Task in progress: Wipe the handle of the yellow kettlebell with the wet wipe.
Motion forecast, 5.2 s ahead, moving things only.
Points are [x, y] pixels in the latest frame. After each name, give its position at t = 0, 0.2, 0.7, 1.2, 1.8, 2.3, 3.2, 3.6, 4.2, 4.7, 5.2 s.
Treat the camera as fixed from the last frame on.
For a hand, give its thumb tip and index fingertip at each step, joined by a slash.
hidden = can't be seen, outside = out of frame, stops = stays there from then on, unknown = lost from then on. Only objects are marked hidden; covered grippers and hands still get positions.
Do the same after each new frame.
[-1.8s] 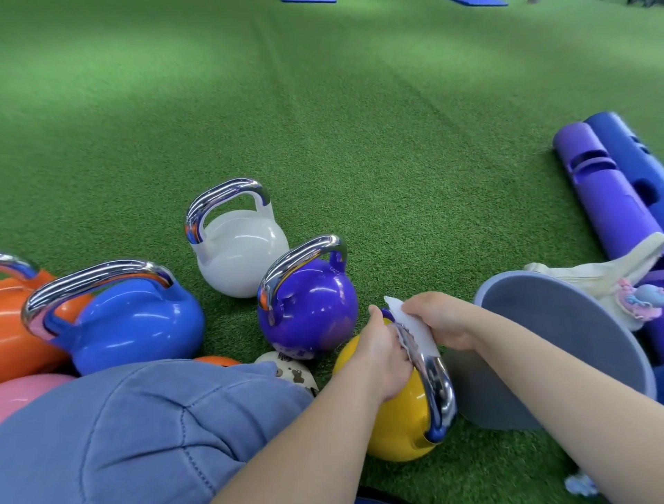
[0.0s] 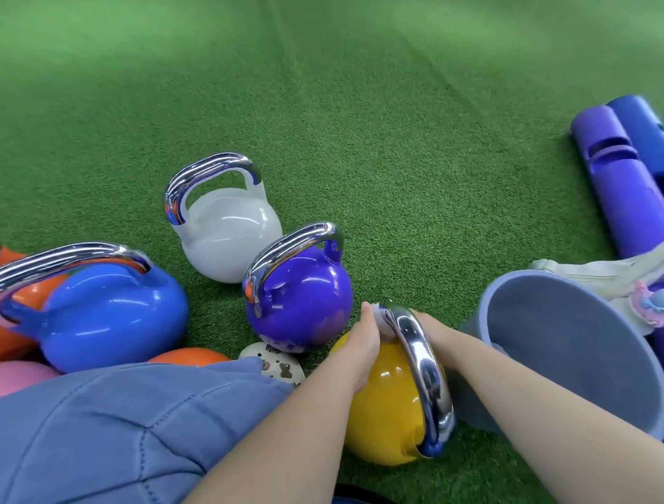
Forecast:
white wet wipe: [382, 321] [385, 319] [370, 322] [389, 343] [423, 326] [416, 328] [418, 353] [414, 359] [420, 361] [419, 389] [417, 369]
left hand: [367, 300]/[380, 313] [367, 295]/[416, 313] [324, 290]/[341, 303] [324, 296]/[331, 310] [327, 290]/[341, 301] [380, 325]/[393, 330] [385, 370]/[400, 367] [383, 321]/[404, 334] [390, 372]/[390, 346] [383, 384]/[383, 351] [398, 390]/[396, 364]
right hand: [386, 319]/[380, 319] [390, 307]/[383, 330] [390, 296]/[391, 322] [372, 298]/[370, 321] [360, 320]/[361, 336] [398, 394]/[386, 396] [430, 358]/[433, 338] [387, 336]/[401, 340] [409, 361]/[416, 365] [407, 356]/[413, 354] [403, 321]/[410, 336]

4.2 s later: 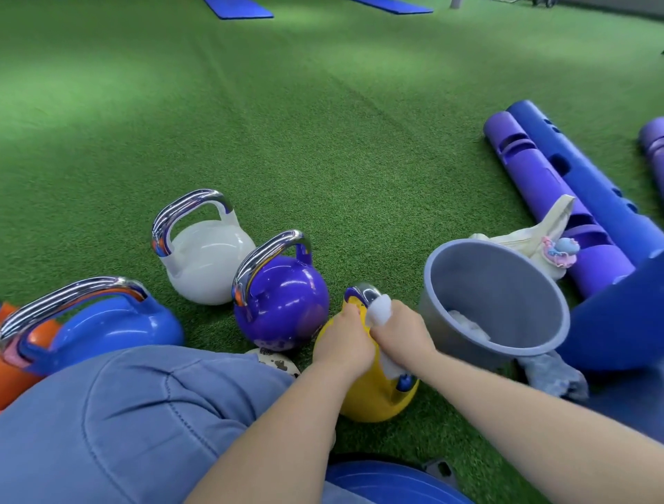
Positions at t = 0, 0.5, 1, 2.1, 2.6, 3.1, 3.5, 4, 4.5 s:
white wet wipe: [382, 317] [387, 340] [382, 325] [401, 363] [398, 349] [408, 365] [403, 348] [380, 321] [398, 351]
left hand: [360, 327]/[358, 311] [356, 339]/[354, 318] [368, 340]/[366, 325] [374, 335]/[392, 344] [380, 339]/[397, 347] [375, 327]/[404, 339] [406, 337]/[405, 343] [372, 314]/[395, 320] [412, 340]/[404, 345]
right hand: [374, 319]/[381, 323] [373, 318]/[380, 318] [364, 289]/[374, 304] [401, 322]/[386, 324] [378, 348]/[395, 322] [405, 303]/[382, 334] [411, 339]/[394, 336] [379, 327]/[376, 300] [409, 387]/[411, 352]

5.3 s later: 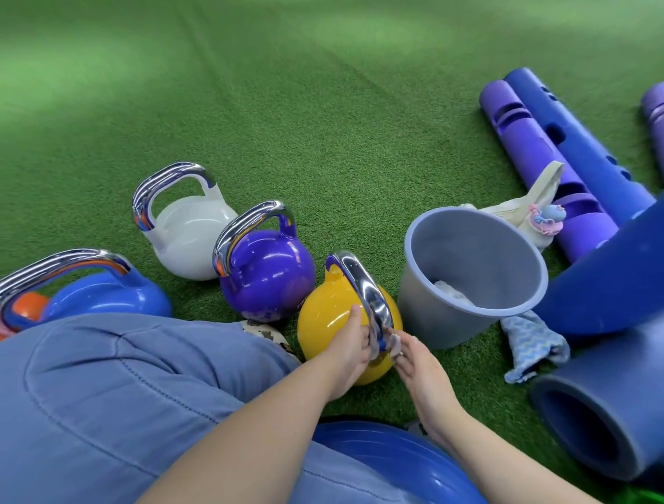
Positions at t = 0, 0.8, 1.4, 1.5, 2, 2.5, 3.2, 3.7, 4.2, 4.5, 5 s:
white wet wipe: [384, 343] [377, 326] [373, 301] [376, 308] [374, 371] [358, 343] [365, 373] [374, 360] [374, 348] [362, 320] [381, 352]
left hand: [357, 306]/[387, 331] [339, 304]/[354, 316] [366, 303]/[377, 309] [369, 311]/[376, 316] [373, 313]/[364, 344] [346, 318]/[344, 334] [338, 335]/[320, 339] [346, 334]/[329, 339] [360, 394]/[355, 394] [381, 386]/[389, 353] [383, 385]/[381, 352]
right hand: [402, 338]/[380, 333] [374, 343]/[383, 306] [368, 305]/[374, 280] [371, 316]/[382, 283] [379, 353]/[381, 349] [359, 336]/[381, 357] [354, 357]/[376, 352] [368, 360]/[377, 320] [371, 363]/[370, 318] [372, 349]/[369, 300] [384, 362]/[374, 344]

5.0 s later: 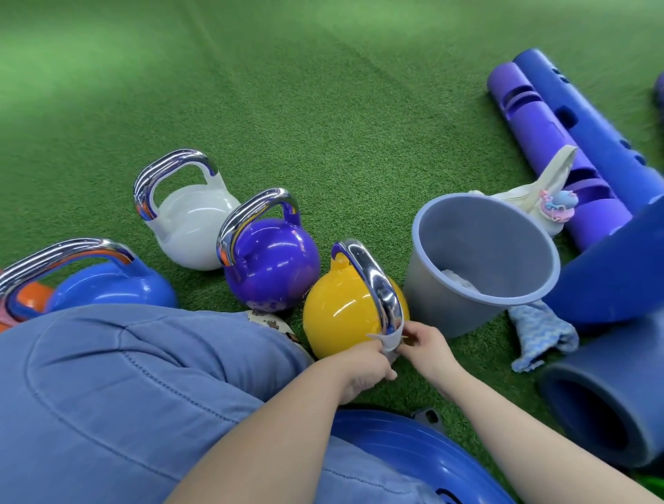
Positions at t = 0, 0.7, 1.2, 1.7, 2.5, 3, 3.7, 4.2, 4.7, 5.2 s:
white wet wipe: [389, 341] [379, 321] [388, 325] [374, 344] [375, 331] [385, 329] [387, 311] [375, 301] [347, 249] [340, 243]
left hand: [391, 374]/[389, 340] [371, 347]/[386, 322] [366, 335]/[375, 315] [350, 355]/[350, 338] [357, 342]/[361, 325] [350, 326]/[352, 306] [386, 317]/[399, 314] [372, 296]/[383, 300] [340, 247]/[355, 250] [318, 239]/[344, 242]
right hand: [391, 351]/[381, 333] [371, 326]/[376, 328] [366, 320]/[371, 312] [371, 343]/[384, 349] [363, 321]/[384, 330] [366, 339]/[362, 310] [375, 259]/[379, 278] [383, 291]/[371, 273] [346, 240]/[345, 228] [331, 228]/[325, 251]

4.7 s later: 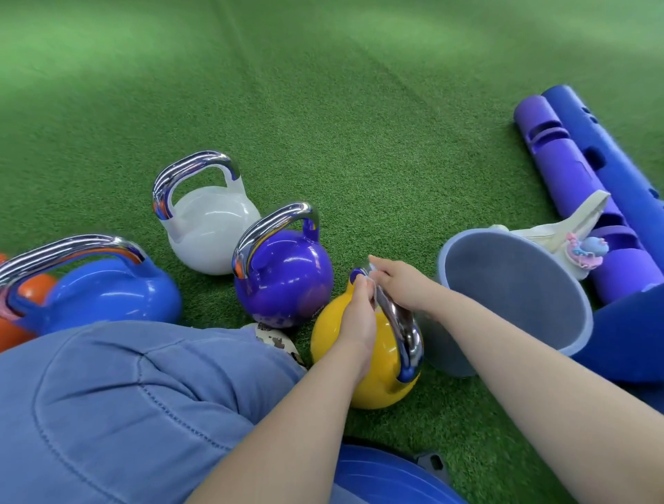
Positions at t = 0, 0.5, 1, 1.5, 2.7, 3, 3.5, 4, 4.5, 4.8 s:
white wet wipe: [369, 277] [360, 268] [363, 298] [377, 283] [361, 289] [354, 292] [368, 266] [355, 279] [351, 265] [362, 263]
left hand: [365, 277]/[378, 280] [339, 263]/[364, 268] [339, 280]/[340, 289] [317, 270]/[339, 273] [334, 311]/[336, 315] [343, 299]/[341, 310] [358, 307]/[363, 285] [354, 279]/[341, 263] [339, 257]/[375, 258] [370, 271]/[381, 278]
right hand: [369, 268]/[367, 253] [353, 252]/[343, 275] [352, 267]/[355, 289] [346, 281]/[355, 284] [339, 286]/[348, 291] [358, 278]/[352, 289] [360, 281]/[365, 288] [345, 272]/[346, 274] [361, 256]/[356, 276] [361, 266]/[366, 279]

